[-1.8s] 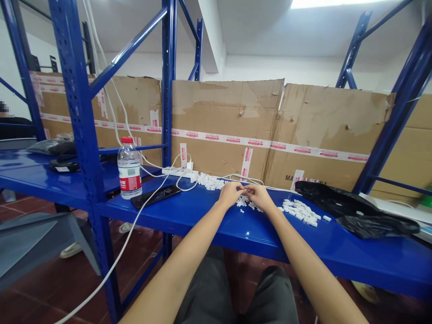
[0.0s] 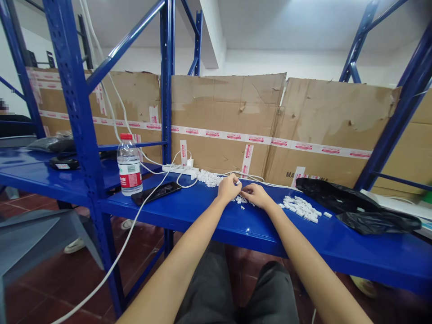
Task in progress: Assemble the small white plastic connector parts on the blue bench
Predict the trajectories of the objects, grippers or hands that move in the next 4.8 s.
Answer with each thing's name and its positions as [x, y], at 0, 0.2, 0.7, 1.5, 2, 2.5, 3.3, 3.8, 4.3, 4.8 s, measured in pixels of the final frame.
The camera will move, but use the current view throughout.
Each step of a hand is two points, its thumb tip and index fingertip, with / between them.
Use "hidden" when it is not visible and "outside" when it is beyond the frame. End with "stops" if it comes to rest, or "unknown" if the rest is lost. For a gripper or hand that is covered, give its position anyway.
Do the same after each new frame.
tiny white plastic connector insert: hidden hidden hidden hidden [237, 195] [237, 194] [246, 182] stops
left hand: [239, 184]/[239, 184] [239, 184]/[239, 184] [239, 181]/[238, 182] [237, 178]/[235, 179] [235, 176]/[233, 177] [237, 176]/[236, 177] [244, 180]/[244, 182] stops
right hand: [240, 193]/[241, 194] [239, 195]/[240, 195] [237, 196]/[240, 196] [235, 194]/[237, 198] [237, 197]/[238, 199] [240, 196]/[238, 198] [245, 183]/[243, 185] stops

